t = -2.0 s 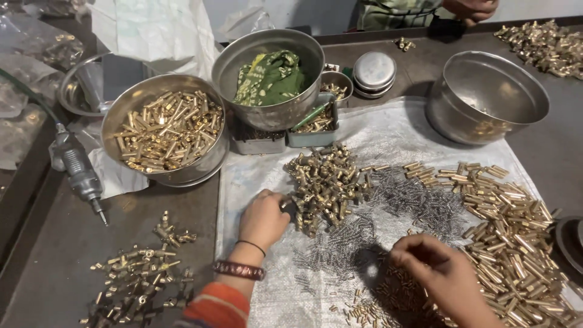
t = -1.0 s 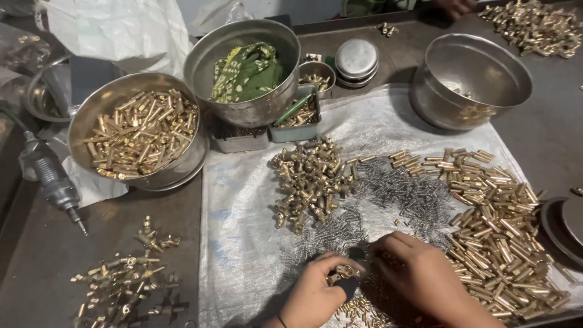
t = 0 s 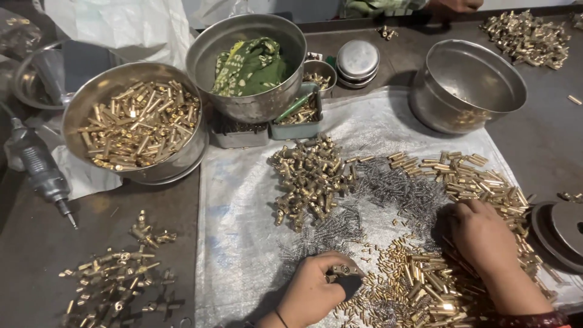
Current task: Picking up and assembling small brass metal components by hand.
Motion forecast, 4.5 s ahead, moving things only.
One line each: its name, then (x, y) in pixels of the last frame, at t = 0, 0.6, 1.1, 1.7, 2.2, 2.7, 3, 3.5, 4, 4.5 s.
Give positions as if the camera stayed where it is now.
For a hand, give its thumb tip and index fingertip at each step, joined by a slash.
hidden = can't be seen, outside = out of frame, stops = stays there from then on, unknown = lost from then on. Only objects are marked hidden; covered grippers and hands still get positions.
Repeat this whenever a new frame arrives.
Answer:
brass valve body: (341, 271) (344, 275) (342, 288) (326, 274) (323, 272) (325, 284) hidden hidden hidden hidden
brass valve body: hidden hidden hidden hidden hidden hidden (282, 207) (257, 206) (353, 271) (342, 273)
left hand: (356, 283)/(359, 275) (352, 288)/(354, 279) (351, 270)/(359, 281) (329, 244)/(339, 269) (316, 256)/(326, 262) (326, 254)/(336, 261) (278, 223)/(275, 208) (268, 224)/(278, 207) (367, 287)/(371, 284) (356, 286)/(361, 276)
right hand: (455, 221)/(453, 207) (364, 264)/(356, 258) (375, 263)/(369, 254) (373, 250)/(361, 228) (340, 271)/(336, 257) (345, 273)/(347, 262) (358, 272)/(353, 259) (405, 240)/(405, 231) (371, 241)/(373, 228) (364, 277)/(361, 265)

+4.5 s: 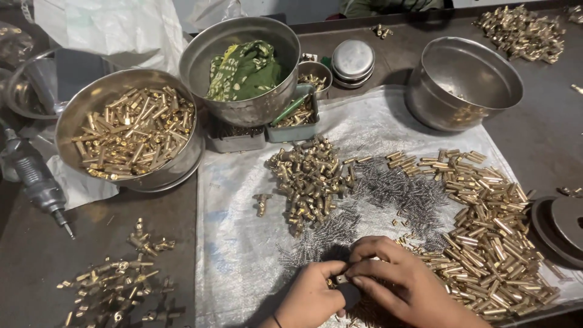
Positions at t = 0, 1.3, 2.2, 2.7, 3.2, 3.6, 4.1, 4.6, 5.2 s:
brass valve body: (341, 280) (346, 279) (327, 279) (318, 271) (323, 291) hidden hidden hidden hidden
brass valve body: (261, 203) (261, 203) (261, 203) (261, 203) (261, 203) (261, 203) (259, 197) (341, 260) (349, 275)
left hand: (355, 292)/(360, 282) (358, 289)/(356, 282) (336, 256)/(344, 268) (314, 244)/(332, 265) (329, 255)/(341, 268) (208, 246)/(203, 234) (261, 206)/(253, 197) (344, 269)/(349, 257) (350, 288)/(358, 270)
right hand: (362, 283)/(359, 271) (367, 262)/(360, 254) (401, 233)/(401, 221) (362, 256)/(359, 243) (343, 279)/(345, 268) (379, 270)/(380, 259) (380, 288)/(380, 274) (362, 286)/(360, 273) (361, 279)/(360, 266)

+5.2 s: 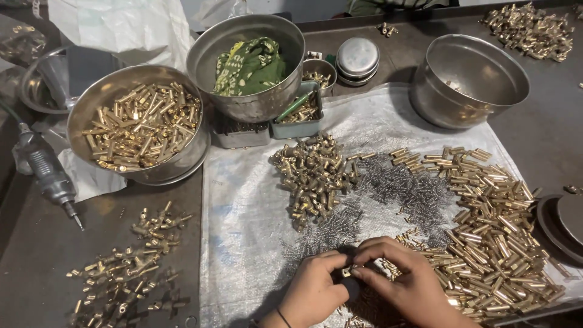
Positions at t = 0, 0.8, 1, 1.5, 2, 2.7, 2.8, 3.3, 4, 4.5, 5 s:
brass valve body: (349, 271) (343, 266) (347, 262) (354, 275) (342, 281) (330, 270) (329, 269) (328, 271) hidden hidden hidden
brass valve body: hidden hidden hidden hidden hidden hidden hidden hidden (302, 214) (291, 235) (344, 274)
small brass tube: hidden hidden (375, 244) (361, 268) hidden hidden hidden hidden hidden hidden hidden
left hand: (350, 283)/(358, 265) (356, 278)/(364, 266) (351, 283)/(363, 263) (363, 288)/(363, 281) (347, 266)/(353, 280) (333, 249)/(341, 263) (332, 245)/(340, 266) (321, 249)/(328, 258) (299, 233)/(302, 212) (285, 215)/(297, 216) (347, 252)/(353, 245)
right hand: (360, 274)/(359, 261) (417, 256)/(416, 240) (385, 260)/(382, 252) (366, 262)/(368, 265) (372, 252)/(375, 244) (380, 253)/(369, 237) (374, 252)/(369, 236) (342, 270)/(342, 258) (370, 263)/(370, 254) (380, 251)/(384, 239) (373, 272)/(373, 253)

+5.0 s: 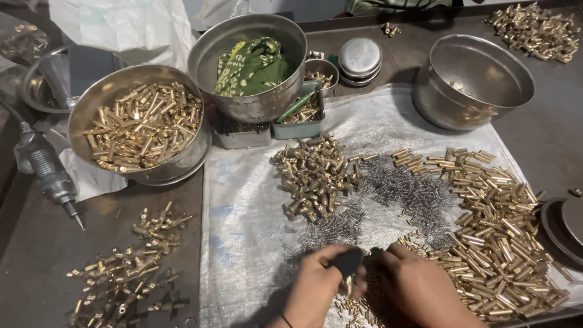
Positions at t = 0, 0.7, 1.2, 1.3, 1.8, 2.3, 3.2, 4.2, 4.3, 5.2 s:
brass valve body: (348, 279) (350, 272) (371, 244) (380, 237) (374, 248) (349, 258) (345, 290) (329, 276) (331, 276) (335, 285)
left hand: (352, 256)/(358, 250) (346, 290)/(354, 232) (350, 273)/(345, 225) (353, 262)/(354, 241) (359, 276)/(364, 246) (354, 272)/(356, 253) (360, 281)/(364, 281) (324, 247)/(335, 266) (324, 255)/(334, 265) (337, 253)/(352, 264)
right hand: (377, 277)/(377, 258) (372, 279)/(364, 265) (382, 259)/(377, 245) (390, 252)/(386, 238) (384, 263)/(390, 250) (473, 210)/(479, 192) (368, 282)/(360, 267) (349, 273)/(348, 260) (347, 275)/(347, 261) (354, 275)/(356, 261)

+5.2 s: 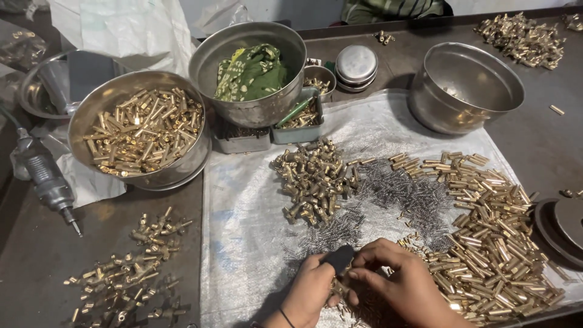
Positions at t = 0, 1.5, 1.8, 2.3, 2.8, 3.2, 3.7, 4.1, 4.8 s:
brass valve body: hidden hidden (291, 207) (355, 250) (350, 270) (350, 264) (343, 264) (351, 276) (356, 278)
small brass tube: hidden hidden hidden hidden hidden hidden (460, 204) (362, 269) (358, 270)
left hand: (340, 254)/(355, 264) (293, 214)/(294, 199) (288, 220)/(287, 206) (349, 261)/(347, 242) (359, 279)/(362, 261) (361, 278)/(365, 264) (355, 273)/(358, 263) (355, 289)/(360, 277) (373, 294)/(370, 295)
right hand: (357, 275)/(358, 262) (376, 272)/(373, 263) (424, 247)/(419, 241) (365, 255)/(358, 239) (368, 263)/(364, 252) (400, 230)/(397, 219) (454, 212)/(455, 202) (372, 264)/(360, 258) (370, 275)/(360, 268)

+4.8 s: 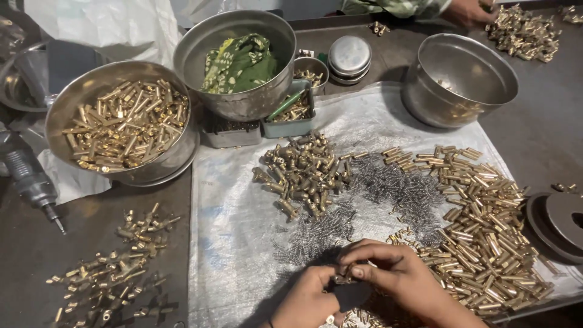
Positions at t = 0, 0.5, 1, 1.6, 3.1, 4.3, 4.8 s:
brass valve body: (341, 278) (325, 283) (310, 275) (317, 285) (42, 240) stops
brass valve body: hidden hidden hidden hidden (281, 201) (350, 271) (348, 261)
left hand: (358, 293)/(356, 293) (332, 256)/(340, 265) (304, 238)/(325, 266) (316, 259)/(331, 268) (274, 219)/(279, 195) (354, 284)/(356, 266) (352, 281)/(359, 261)
right hand: (356, 274)/(346, 266) (404, 234)/(399, 221) (368, 255)/(360, 237) (336, 278)/(334, 269) (320, 230)/(324, 221) (375, 276)/(374, 263) (405, 246)/(399, 232)

